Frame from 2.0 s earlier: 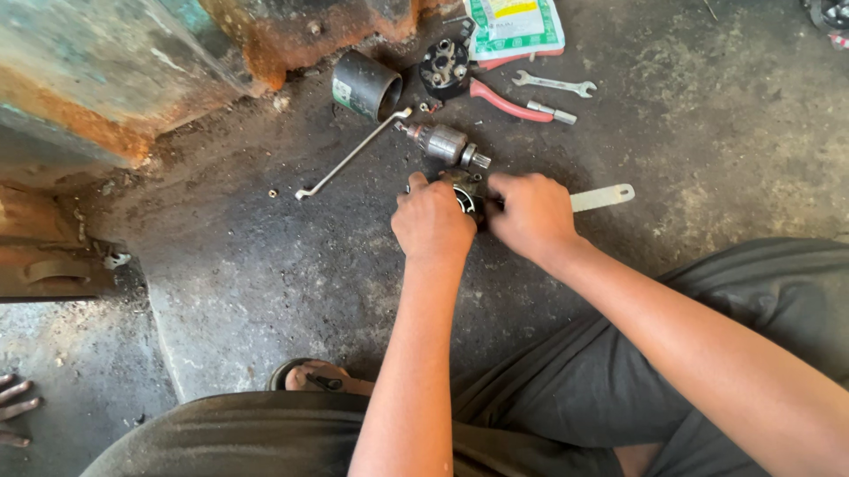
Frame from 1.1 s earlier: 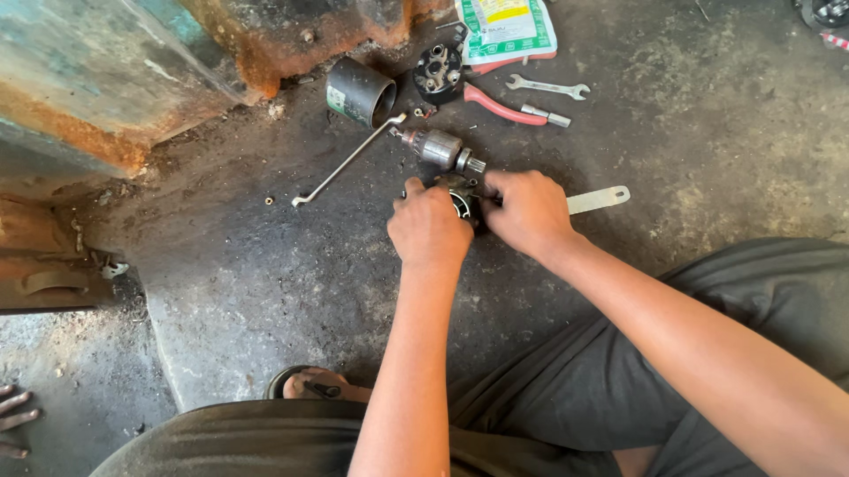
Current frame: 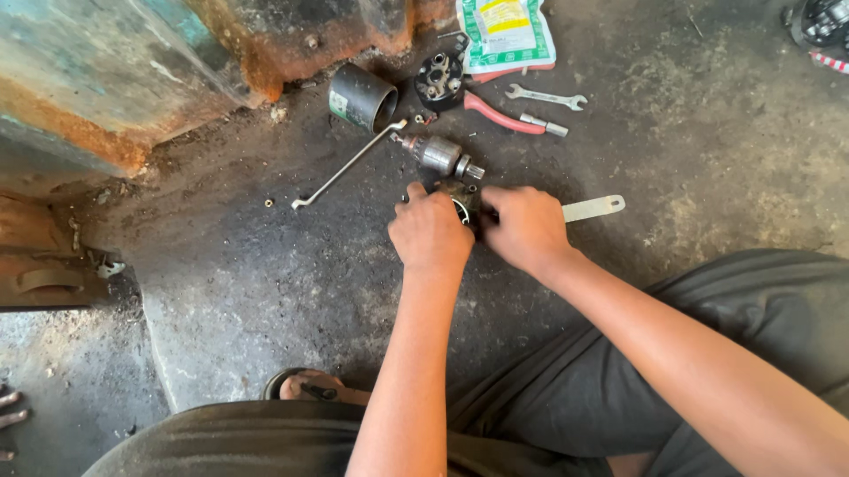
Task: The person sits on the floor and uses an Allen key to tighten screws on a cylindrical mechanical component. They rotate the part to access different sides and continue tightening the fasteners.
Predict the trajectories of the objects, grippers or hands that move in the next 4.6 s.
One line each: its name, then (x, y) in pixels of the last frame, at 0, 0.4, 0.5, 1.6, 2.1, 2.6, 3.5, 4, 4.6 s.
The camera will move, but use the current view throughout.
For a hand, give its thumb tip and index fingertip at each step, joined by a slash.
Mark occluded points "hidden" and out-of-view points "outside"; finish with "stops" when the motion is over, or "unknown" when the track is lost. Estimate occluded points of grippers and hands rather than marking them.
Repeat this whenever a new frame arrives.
left hand: (457, 229)/(439, 214) (458, 233)/(440, 215) (457, 231)/(442, 211) (459, 232)/(443, 214) (460, 234)/(441, 218) (459, 234)/(442, 221) (465, 236)/(428, 173) (473, 242)/(433, 177) (469, 240)/(433, 181)

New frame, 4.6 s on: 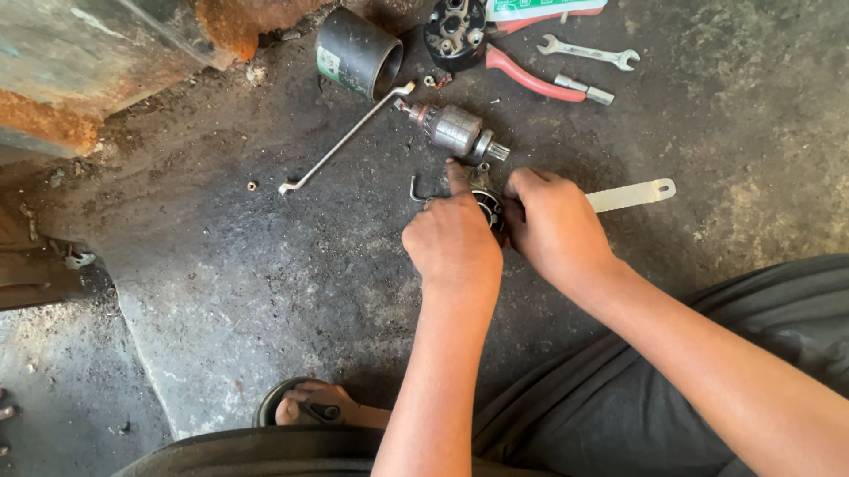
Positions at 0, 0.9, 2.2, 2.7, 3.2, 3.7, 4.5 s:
round metal motor end housing: (483, 205) (482, 205) (480, 197) (478, 209) (475, 221) (472, 233) (477, 216)
small dark-handled screwdriver: (513, 203) hidden hidden hidden hidden (544, 230) (531, 214)
left hand: (483, 234)/(441, 159) (465, 225)/(449, 166) (464, 211)/(448, 161) (467, 215)/(451, 162) (470, 222)/(450, 167) (491, 272)/(438, 181) (490, 255)/(444, 171)
right hand: (510, 209)/(519, 202) (508, 228)/(511, 203) (504, 216)/(502, 204) (501, 219)/(502, 206) (504, 222)/(503, 211) (528, 229)/(527, 215) (514, 218)/(507, 194)

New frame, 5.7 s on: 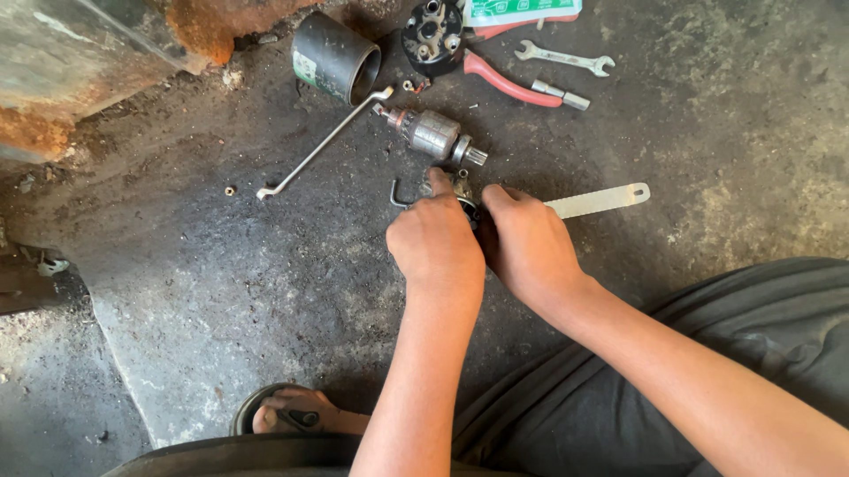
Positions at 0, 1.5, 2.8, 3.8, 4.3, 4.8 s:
round metal motor end housing: (463, 209) (462, 209) (467, 216) (479, 216) (487, 215) (487, 209)
small dark-handled screwdriver: hidden (491, 200) (510, 180) (509, 179) (516, 169) (586, 115)
left hand: (447, 220)/(427, 170) (473, 238)/(421, 170) (482, 255)/(426, 169) (464, 239)/(448, 162) (476, 245)/(455, 163) (491, 249)/(458, 164)
right hand: (489, 228)/(498, 218) (491, 201)/(484, 194) (484, 189)/(498, 165) (494, 188)/(502, 180) (500, 180)/(520, 174) (556, 117)/(569, 123)

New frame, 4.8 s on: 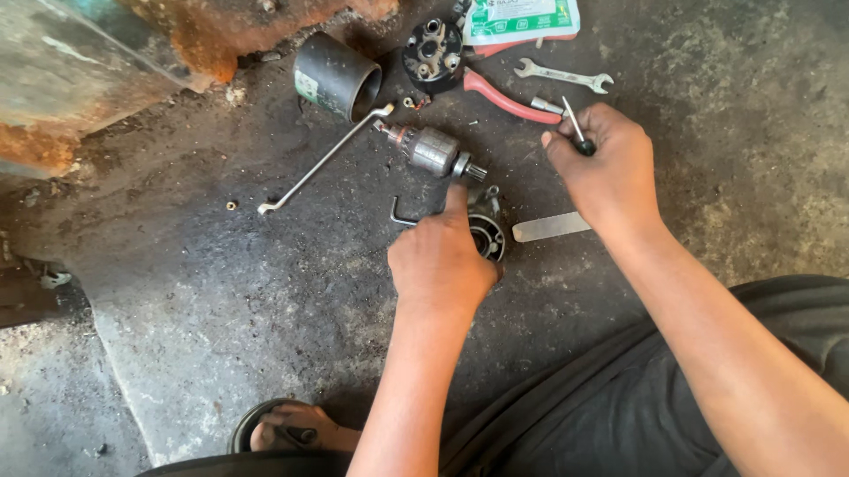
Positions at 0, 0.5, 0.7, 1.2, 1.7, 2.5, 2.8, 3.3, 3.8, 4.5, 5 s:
round metal motor end housing: (483, 231) (476, 166) (474, 156) (471, 142) (477, 147) (472, 148) (475, 151) (476, 149) (466, 146) (470, 145) (467, 138)
small dark-handled screwdriver: (581, 136) (528, 136) (529, 136) (539, 134) (552, 130) (546, 129) (551, 125) (540, 127) (531, 128) (537, 121) (555, 115)
left hand: (488, 270)/(454, 186) (490, 223)/(442, 101) (489, 217)/(443, 85) (473, 192)/(461, 88) (476, 189)/(485, 86) (476, 190)/(478, 87) (477, 193)/(481, 91) (482, 193)/(482, 91) (469, 193)/(464, 79) (475, 191)/(474, 81) (467, 200)/(442, 66)
right hand: (551, 139)/(565, 145) (517, 140)/(517, 169) (515, 143)/(513, 162) (515, 144)/(502, 138) (525, 145)/(514, 139) (522, 146)/(510, 138) (523, 151)/(514, 138) (522, 152)/(502, 135) (499, 142)/(509, 159) (525, 137)/(507, 134) (514, 131)/(514, 125)

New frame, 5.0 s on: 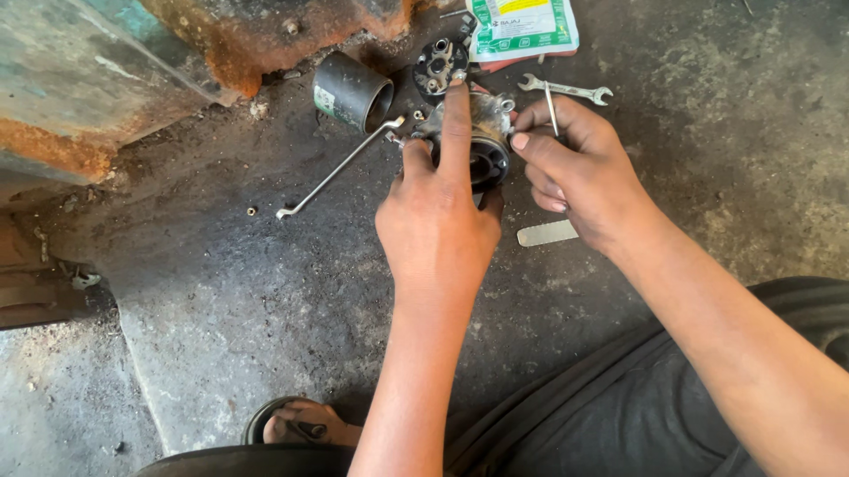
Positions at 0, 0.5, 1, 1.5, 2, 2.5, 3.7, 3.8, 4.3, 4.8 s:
round metal motor end housing: (475, 146) (484, 155) (483, 163) (486, 153) (482, 151) (485, 174) (489, 220) stops
small dark-handled screwdriver: (554, 125) (556, 129) (558, 143) (580, 124) (587, 134) (563, 159) (551, 177) (555, 170) (556, 164) (553, 180)
motor armature with geared shaft: (430, 151) (430, 151) (430, 151) (430, 151) (430, 151) (430, 151) (457, 131) (465, 127) (461, 133) (461, 133)
L-shaped Allen key: hidden hidden hidden hidden hidden hidden hidden hidden (446, 235) (365, 179)
left hand: (476, 204)/(453, 82) (501, 211)/(459, 93) (504, 225)/(463, 89) (515, 213)/(456, 72) (511, 215)/(451, 74) (506, 237)/(461, 98) (433, 194)/(419, 105) (434, 187)/(442, 104) (423, 234)/(429, 216) (494, 226)/(456, 188)
right hand: (518, 140)/(518, 135) (521, 142)/(525, 141) (521, 158)/(533, 151) (539, 134)/(545, 136) (578, 146)/(574, 118) (551, 164)/(560, 149) (543, 181)/(548, 169) (548, 175)/(553, 161) (548, 168)/(556, 156) (549, 185)/(556, 171)

